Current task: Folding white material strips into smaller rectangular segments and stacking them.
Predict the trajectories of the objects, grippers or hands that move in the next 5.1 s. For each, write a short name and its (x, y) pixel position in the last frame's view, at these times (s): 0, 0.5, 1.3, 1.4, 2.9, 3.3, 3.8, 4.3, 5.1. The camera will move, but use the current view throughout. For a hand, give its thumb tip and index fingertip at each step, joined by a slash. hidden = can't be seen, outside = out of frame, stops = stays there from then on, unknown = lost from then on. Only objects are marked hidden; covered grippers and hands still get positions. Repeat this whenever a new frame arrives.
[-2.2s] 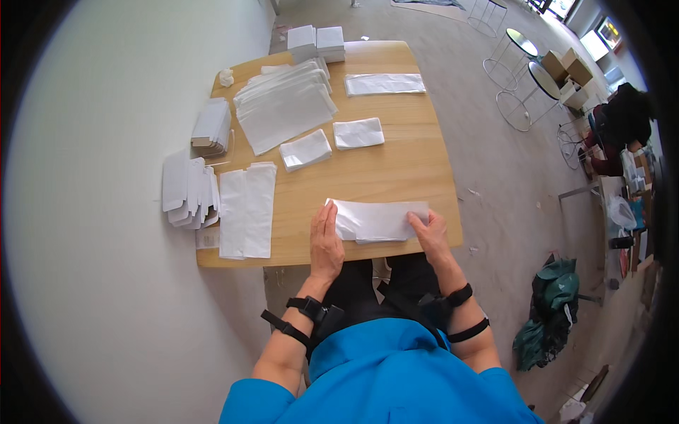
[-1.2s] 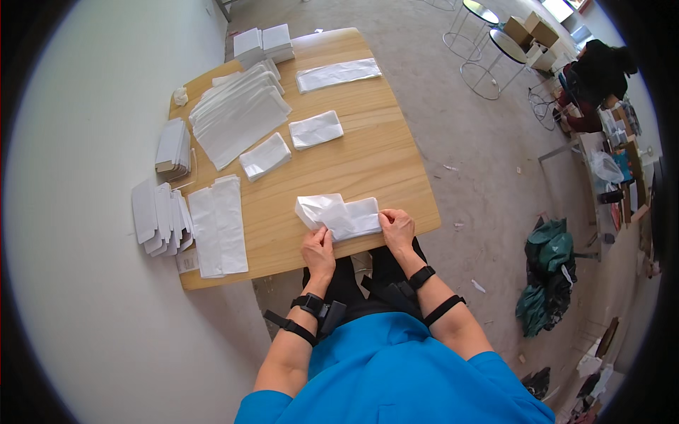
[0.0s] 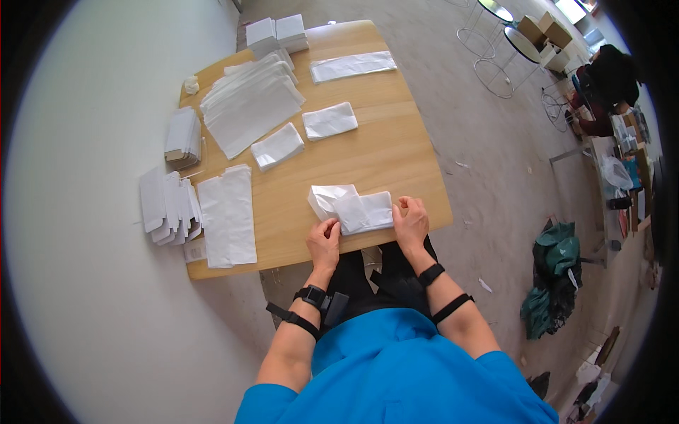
white material strip: (339, 206) (337, 203) (372, 210) (376, 211) (392, 221) (387, 248) (406, 257) (419, 245) (370, 244)
left hand: (338, 223)/(336, 220) (324, 230)/(311, 221) (325, 237)/(309, 207) (328, 237)/(318, 205) (348, 225)/(359, 222) (357, 252)/(350, 236) (338, 219)/(335, 222) (367, 250)/(349, 226) (331, 237)/(332, 230)
right hand: (394, 207)/(397, 204) (344, 222)/(356, 212) (413, 210)/(414, 214) (416, 211)/(417, 215) (431, 209)/(411, 203) (422, 239)/(410, 239) (423, 260)/(420, 257) (434, 253)/(421, 239) (443, 222)/(416, 210)

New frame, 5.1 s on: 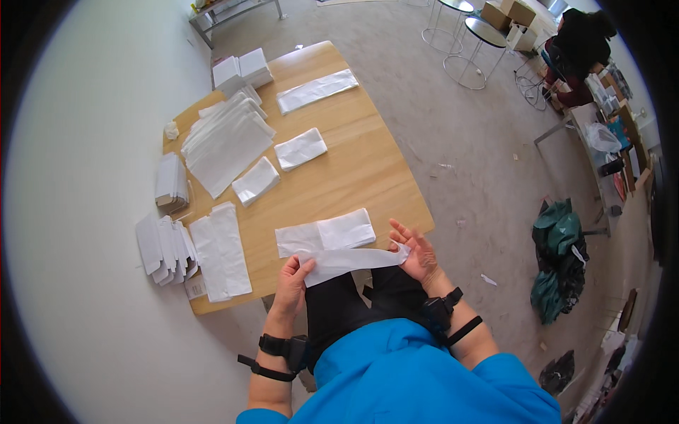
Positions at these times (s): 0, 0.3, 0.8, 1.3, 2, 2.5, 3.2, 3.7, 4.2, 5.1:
white material strip: (351, 261) (355, 266) (363, 227) (362, 222) (363, 220) (362, 219) (357, 223) stops
white material strip: (318, 236) (318, 236) (318, 236) (318, 236) (318, 236) (318, 236) (296, 238) (294, 240) (311, 232) (335, 235)
left hand: (312, 260)/(313, 253) (308, 264)/(310, 259) (325, 236)/(318, 234) (326, 233)/(313, 231) (326, 234)/(313, 234) (324, 234)/(313, 233) (288, 245)/(280, 250) (285, 247)/(284, 250) (335, 245)/(331, 245) (318, 261)/(322, 240)
right hand: (419, 228)/(393, 221) (398, 260)/(389, 252) (412, 211)/(411, 210) (410, 208)/(411, 206) (408, 207)/(413, 203) (346, 233)/(342, 221) (340, 239)/(332, 234) (341, 238)/(332, 233) (332, 232)/(337, 235) (354, 221)/(363, 220)

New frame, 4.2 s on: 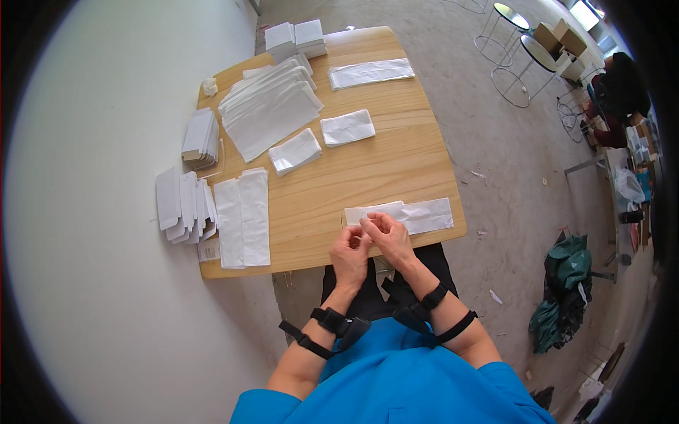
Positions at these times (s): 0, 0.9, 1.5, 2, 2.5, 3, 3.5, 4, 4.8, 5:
white material strip: (358, 216) (372, 222) (372, 222) (378, 221) (383, 221) (379, 221) (379, 221) (373, 220) stops
left hand: (368, 232)/(363, 232) (344, 246)/(353, 225) (346, 246)/(359, 227) (349, 248)/(360, 231) (360, 228)/(354, 219) (358, 233)/(352, 239) (363, 242)/(351, 220) (368, 248)/(362, 197) (356, 220)/(358, 215) (356, 219)/(358, 215)
right hand: (368, 219)/(370, 223) (388, 211)/(396, 213) (388, 211)/(396, 211) (417, 209)/(423, 201) (413, 211)/(415, 203) (407, 220)/(411, 222) (404, 227)/(413, 208) (399, 240)/(384, 197) (411, 211)/(407, 208) (395, 212)/(395, 205)

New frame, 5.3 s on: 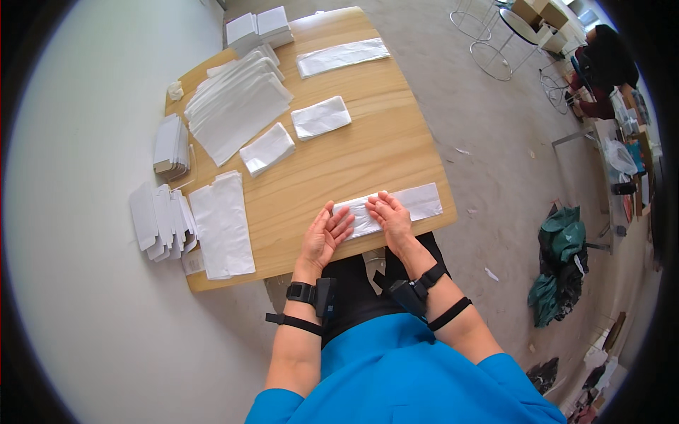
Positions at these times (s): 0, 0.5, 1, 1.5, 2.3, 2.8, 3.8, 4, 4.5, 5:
white material strip: (405, 205) (405, 205) (425, 208) (424, 202) (407, 208) (387, 214) (369, 214) (372, 214) (368, 215) (366, 213)
left hand: (327, 212)/(336, 205) (319, 217)/(326, 210) (329, 219)/(326, 216) (332, 219)/(328, 215) (392, 218)/(385, 198) (376, 203)/(370, 195) (358, 214)/(349, 217) (354, 214)/(350, 219) (344, 216)/(339, 221) (342, 217)/(339, 223)
right hand: (378, 201)/(380, 193) (411, 198)/(409, 196) (430, 205)/(433, 203) (401, 205)/(401, 203) (440, 202)/(446, 204) (406, 210)/(411, 201) (410, 216)/(411, 217) (412, 218)/(413, 219) (400, 211)/(403, 213) (396, 205)/(402, 208)

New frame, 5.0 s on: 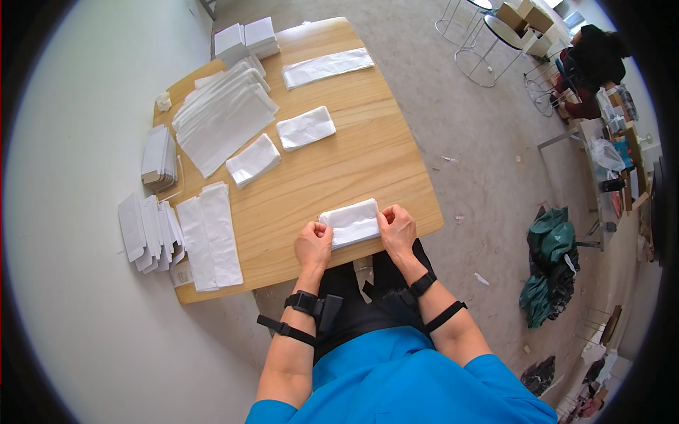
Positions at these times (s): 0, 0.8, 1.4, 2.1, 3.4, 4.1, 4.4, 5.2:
stack of folded white strips: (351, 226) (351, 226) (351, 223) (351, 221) (353, 226) (342, 225) (345, 218) (373, 288)
left hand: (328, 227)/(325, 233) (332, 231)/(322, 237) (325, 239)/(326, 236) (324, 238)/(321, 230) (337, 233)/(337, 226) (331, 236)/(331, 223) (337, 227)/(339, 214) (373, 313)/(374, 305)
right hand: (382, 213)/(387, 217) (379, 213)/(385, 214) (334, 232)/(347, 227) (339, 232)/(351, 224) (371, 232)/(390, 195) (358, 230)/(353, 219) (355, 225)/(347, 213) (392, 300)/(385, 297)

